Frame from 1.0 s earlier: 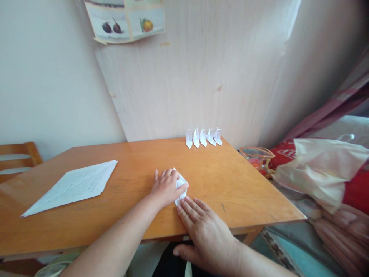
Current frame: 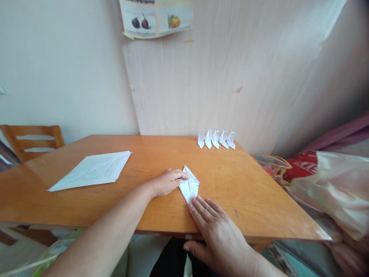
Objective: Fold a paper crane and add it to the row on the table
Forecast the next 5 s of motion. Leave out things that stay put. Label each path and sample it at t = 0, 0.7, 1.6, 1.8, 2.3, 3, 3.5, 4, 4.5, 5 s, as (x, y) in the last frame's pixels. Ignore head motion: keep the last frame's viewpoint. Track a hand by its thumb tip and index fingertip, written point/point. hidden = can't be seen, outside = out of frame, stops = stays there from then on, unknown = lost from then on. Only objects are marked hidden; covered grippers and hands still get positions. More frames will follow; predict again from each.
partly folded white paper crane: (189, 187) (189, 187) (191, 187) (191, 187) (192, 189) (191, 188) (190, 196) (190, 207) (189, 211) (190, 219)
left hand: (184, 180)/(190, 180) (184, 180)/(191, 179) (191, 182)/(190, 181) (193, 185)/(190, 181) (193, 186)/(190, 181) (192, 185)/(192, 180) (190, 201)/(196, 192) (190, 215)/(197, 198) (175, 214)/(186, 200) (178, 233)/(184, 213)
right hand: (186, 249)/(188, 206) (189, 246)/(188, 206) (191, 244)/(189, 206) (191, 242)/(190, 206) (205, 223)/(197, 212) (189, 235)/(189, 208) (187, 255)/(183, 225) (197, 222)/(191, 207) (200, 225)/(192, 212) (211, 240)/(194, 216)

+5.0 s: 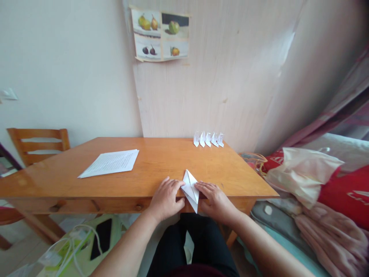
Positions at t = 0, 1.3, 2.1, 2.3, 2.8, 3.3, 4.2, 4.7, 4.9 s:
partly folded white paper crane: (190, 189) (192, 202) (194, 210) (194, 211) (190, 213) stops
left hand: (182, 199)/(186, 186) (183, 197)/(185, 195) (180, 206)/(184, 201) (181, 206)/(185, 200) (177, 207)/(182, 210) (172, 204)/(176, 216) (182, 212)/(184, 213) (186, 214)/(190, 207) (187, 213)/(191, 206)
right hand: (205, 201)/(193, 187) (201, 214)/(191, 199) (199, 222)/(188, 211) (200, 222)/(189, 209) (205, 224)/(193, 210) (203, 225)/(190, 213) (203, 205)/(200, 217) (203, 209)/(200, 221) (201, 210)/(196, 215)

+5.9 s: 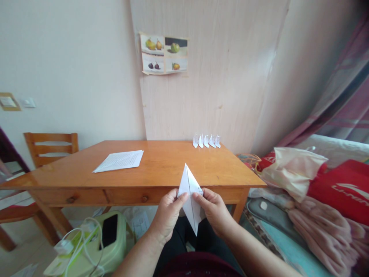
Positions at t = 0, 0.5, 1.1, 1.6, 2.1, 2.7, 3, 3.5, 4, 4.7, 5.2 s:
partly folded white paper crane: (190, 196) (189, 200) (189, 205) (186, 210) (186, 211) (186, 211) (186, 209) (182, 210) (184, 221) (186, 227) (187, 225)
left hand: (188, 193)/(192, 189) (189, 194)/(191, 191) (177, 186)/(178, 185) (172, 187)/(173, 184) (172, 188)/(172, 186) (173, 188)/(171, 187) (172, 187)/(172, 185) (176, 187)/(176, 187) (189, 193)/(189, 198) (191, 195)/(189, 201) (193, 193)/(193, 201)
right hand: (195, 194)/(193, 199) (194, 197)/(192, 198) (189, 208)/(188, 212) (187, 215)/(185, 219) (187, 215)/(185, 219) (187, 215)/(186, 221) (188, 213)/(185, 217) (196, 198)/(193, 191) (194, 189)/(193, 188) (195, 195)/(195, 197) (196, 193)/(197, 198)

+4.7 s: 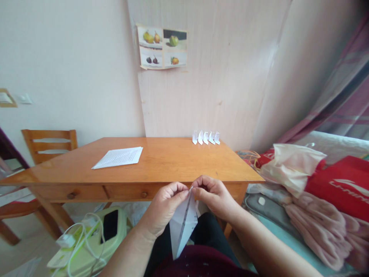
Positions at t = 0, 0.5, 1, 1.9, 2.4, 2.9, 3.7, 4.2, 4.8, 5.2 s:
partly folded white paper crane: (184, 221) (185, 219) (186, 217) (183, 220) (182, 221) (183, 224) (186, 220) (185, 221) (185, 215) (186, 213)
left hand: (189, 191)/(188, 196) (191, 189)/(192, 196) (191, 189)/(191, 196) (188, 191)/(190, 194) (189, 192)/(190, 199) (190, 191)/(189, 200) (190, 191)/(191, 197) (191, 191)/(191, 199) (185, 186)/(185, 192) (182, 183)/(183, 189)
right hand: (193, 190)/(193, 193) (195, 188)/(195, 193) (194, 188)/(195, 193) (195, 189)/(194, 193) (195, 188)/(194, 195) (197, 185)/(195, 193) (198, 183)/(196, 192) (194, 189)/(195, 195) (200, 179)/(199, 186) (190, 195)/(192, 202)

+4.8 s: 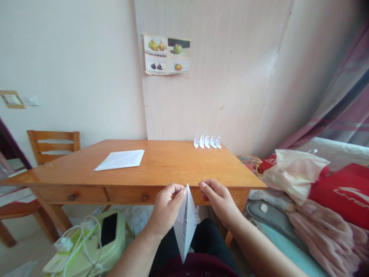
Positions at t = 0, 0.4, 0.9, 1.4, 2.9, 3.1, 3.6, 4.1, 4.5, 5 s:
partly folded white paper crane: (186, 220) (188, 218) (188, 218) (183, 219) (187, 165) (188, 165) (188, 166) stops
left hand: (187, 190)/(187, 197) (183, 188)/(184, 193) (183, 188)/(185, 187) (181, 182)/(181, 187) (183, 150)/(182, 150) (182, 150)/(182, 151) (184, 159)/(185, 160) (185, 166)/(187, 166) (184, 167)/(188, 167) (188, 171)/(188, 167)
right hand: (202, 184)/(201, 191) (192, 200)/(193, 207) (191, 201)/(194, 208) (189, 204)/(189, 208) (202, 169)/(202, 172) (202, 167)/(202, 170) (195, 161)/(194, 161) (193, 167)/(191, 167) (192, 169)/(190, 167) (191, 171)/(190, 167)

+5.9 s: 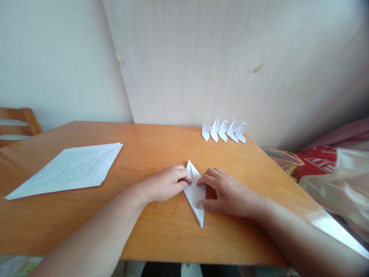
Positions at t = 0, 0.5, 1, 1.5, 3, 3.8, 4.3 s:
partly folded white paper crane: (195, 192) (195, 192) (195, 192) (196, 192) (197, 189) (199, 184) (199, 181)
left hand: (188, 185)/(193, 188) (194, 204)/(194, 187) (197, 213)/(194, 189) (200, 224)/(194, 190) (200, 212)/(198, 190) (182, 196)/(204, 194) (174, 186)/(193, 189)
right hand: (201, 207)/(198, 190) (200, 207)/(198, 189) (203, 205)/(199, 190) (204, 205)/(199, 190) (210, 184)/(205, 185) (214, 183)/(210, 184) (212, 180)/(205, 179)

